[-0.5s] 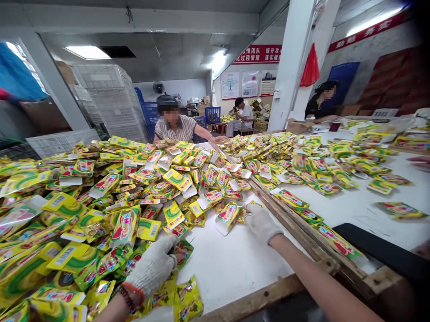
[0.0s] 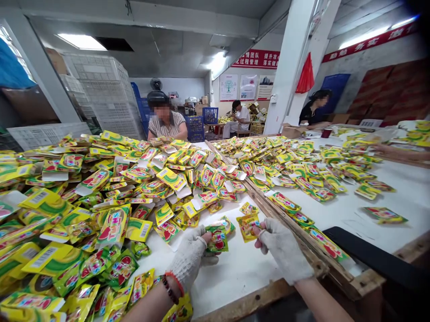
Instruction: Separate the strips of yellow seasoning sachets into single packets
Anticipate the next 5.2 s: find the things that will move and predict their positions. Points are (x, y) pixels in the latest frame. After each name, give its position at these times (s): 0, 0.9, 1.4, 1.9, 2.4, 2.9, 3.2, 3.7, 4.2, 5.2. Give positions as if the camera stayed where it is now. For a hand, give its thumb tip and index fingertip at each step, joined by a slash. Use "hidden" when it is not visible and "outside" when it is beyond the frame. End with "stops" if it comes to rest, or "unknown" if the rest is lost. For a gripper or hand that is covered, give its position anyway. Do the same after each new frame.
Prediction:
yellow-green printed carton: (224, 226) (224, 231) (220, 244) (221, 243) (223, 260) (223, 255) (228, 257) (224, 259) (231, 210) hidden
bunch of yellow sachets: (248, 227) (257, 231) (261, 230) (257, 234) (242, 256) (236, 249) (239, 253) hidden hidden hidden
left hand: (218, 232)/(215, 233) (209, 229)/(219, 225) (217, 242)/(225, 234) (218, 256)/(217, 225) (216, 270)/(220, 248) (216, 266)/(220, 244) (213, 270)/(223, 246) (219, 273)/(224, 247) (197, 226)/(195, 226) (145, 268)/(150, 270)
right hand: (251, 227)/(255, 232) (256, 227)/(252, 229) (261, 227)/(260, 234) (256, 228)/(252, 227) (242, 250)/(238, 243) (240, 248)/(248, 258) (243, 252)/(247, 261) (227, 262)/(227, 273) (247, 222)/(247, 222) (229, 274)/(231, 267)

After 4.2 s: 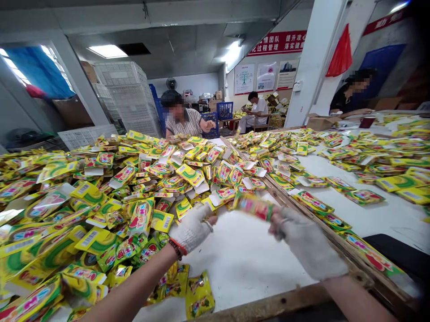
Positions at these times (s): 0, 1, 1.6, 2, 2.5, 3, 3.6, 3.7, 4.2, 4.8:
yellow-green printed carton: hidden (198, 248) (198, 248) (198, 248) (198, 248) (202, 258) (220, 264) (224, 267) (232, 271) (235, 270)
bunch of yellow sachets: hidden (255, 288) (260, 270) (263, 250) (237, 268) (249, 268) (245, 254) (251, 261) stops
left hand: (216, 222)/(214, 221) (170, 257)/(173, 259) (148, 246)/(152, 247) (152, 242)/(155, 239) (232, 253)/(230, 264) (205, 259)/(217, 247) (215, 280)/(214, 248) (217, 286)/(219, 256) (230, 291)/(230, 257) (234, 296)/(233, 258)
right hand: (271, 221)/(271, 222) (251, 273)/(252, 266) (264, 260)/(261, 259) (267, 251)/(262, 246) (240, 263)/(234, 260) (243, 262)/(242, 257) (239, 244)/(242, 242) (245, 247)/(247, 247) (248, 255)/(243, 254) (253, 260)/(245, 257)

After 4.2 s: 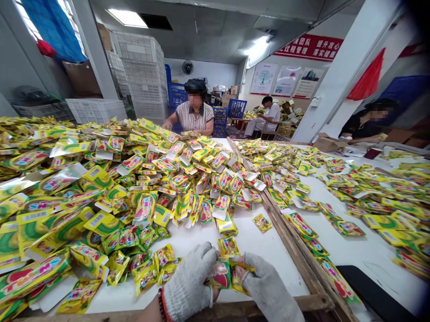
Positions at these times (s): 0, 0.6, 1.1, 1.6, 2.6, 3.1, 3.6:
yellow-green printed carton: (220, 275) (223, 274) (232, 281) (342, 227) hidden hidden hidden
bunch of yellow sachets: hidden hidden hidden hidden (220, 262) (223, 271) (225, 290)
left hand: (216, 291)/(220, 262) (218, 294)/(222, 263) (229, 302)/(230, 266) (162, 254)/(165, 250) (219, 262)/(212, 253) (229, 270)/(226, 271) unknown
right hand: (236, 265)/(232, 262) (240, 270)/(233, 265) (234, 283)/(231, 298) (278, 237)/(275, 228) (220, 261)/(217, 256) (227, 271)/(222, 265) (225, 259)/(225, 272)

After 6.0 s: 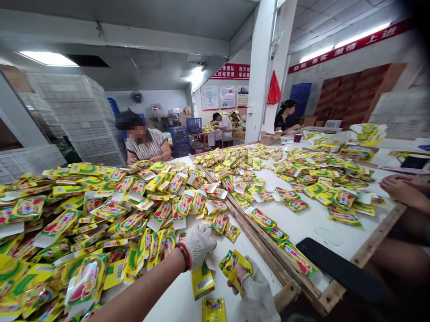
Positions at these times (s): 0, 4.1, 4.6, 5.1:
bunch of yellow sachets: (236, 267) (183, 301) (246, 262) (230, 282)
yellow-green printed carton: (202, 279) (202, 279) (216, 295) (197, 273)
left hand: (205, 261)/(210, 249) (172, 313)/outside (218, 316)/(225, 277) (204, 288)/(193, 252)

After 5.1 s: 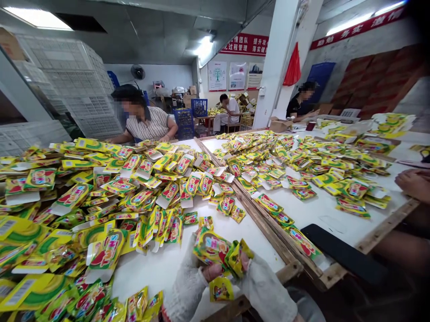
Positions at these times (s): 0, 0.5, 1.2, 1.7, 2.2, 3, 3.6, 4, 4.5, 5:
bunch of yellow sachets: (239, 257) (233, 258) (232, 275) (225, 270) hidden hidden hidden hidden hidden hidden
yellow-green printed carton: (212, 248) (208, 263) (216, 273) (212, 272) (212, 269) (211, 272) (198, 268) hidden hidden hidden
bunch of yellow sachets: hidden hidden hidden hidden hidden hidden hidden (201, 260) (201, 263) (223, 252)
left hand: (215, 260)/(202, 229) (201, 279)/(207, 254) (201, 300)/(214, 259) (199, 300)/(210, 258) (201, 293)/(208, 255) (205, 295)/(213, 260) (192, 261)/(189, 250) (124, 311)/(135, 294) (153, 275)/(160, 270) (195, 238)/(197, 232)
right hand: (244, 248)/(230, 257) (235, 251)/(232, 247) (228, 266)/(232, 276) (229, 263)/(233, 272) (222, 269)/(221, 275) (212, 286)/(210, 291) (211, 265)/(219, 275) (231, 226)/(231, 224) (207, 262)/(205, 255) (225, 249)/(227, 251)

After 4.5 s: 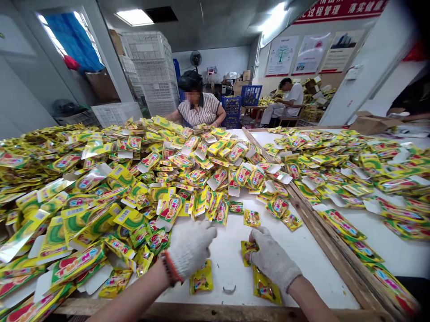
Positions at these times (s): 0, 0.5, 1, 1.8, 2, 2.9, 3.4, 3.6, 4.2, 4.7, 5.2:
bunch of yellow sachets: (249, 252) (278, 253) (264, 255) (268, 261) (282, 256) (281, 255) (272, 258) (275, 260) (278, 266) hidden hidden
yellow-green printed carton: hidden hidden (221, 224) (223, 222) (238, 238) (254, 252) (250, 255) (253, 256) (258, 264) stops
left hand: (205, 242)/(211, 241) (243, 227)/(245, 222) (258, 267)/(255, 249) (221, 245)/(229, 243) (213, 248)/(229, 236) (244, 263)/(249, 242) (245, 267)/(249, 245) (250, 270)/(251, 249) (242, 273)/(256, 251) (241, 272)/(254, 246) (244, 271)/(257, 248)
right hand: (253, 254)/(252, 246) (279, 250)/(279, 253) (265, 252)/(265, 256) (264, 255)/(263, 257) (278, 250)/(277, 256) (278, 248)/(275, 252) (269, 250)/(266, 251) (272, 253)/(266, 251) (273, 259)/(269, 260) (271, 263)/(265, 268) (258, 268)/(258, 277)

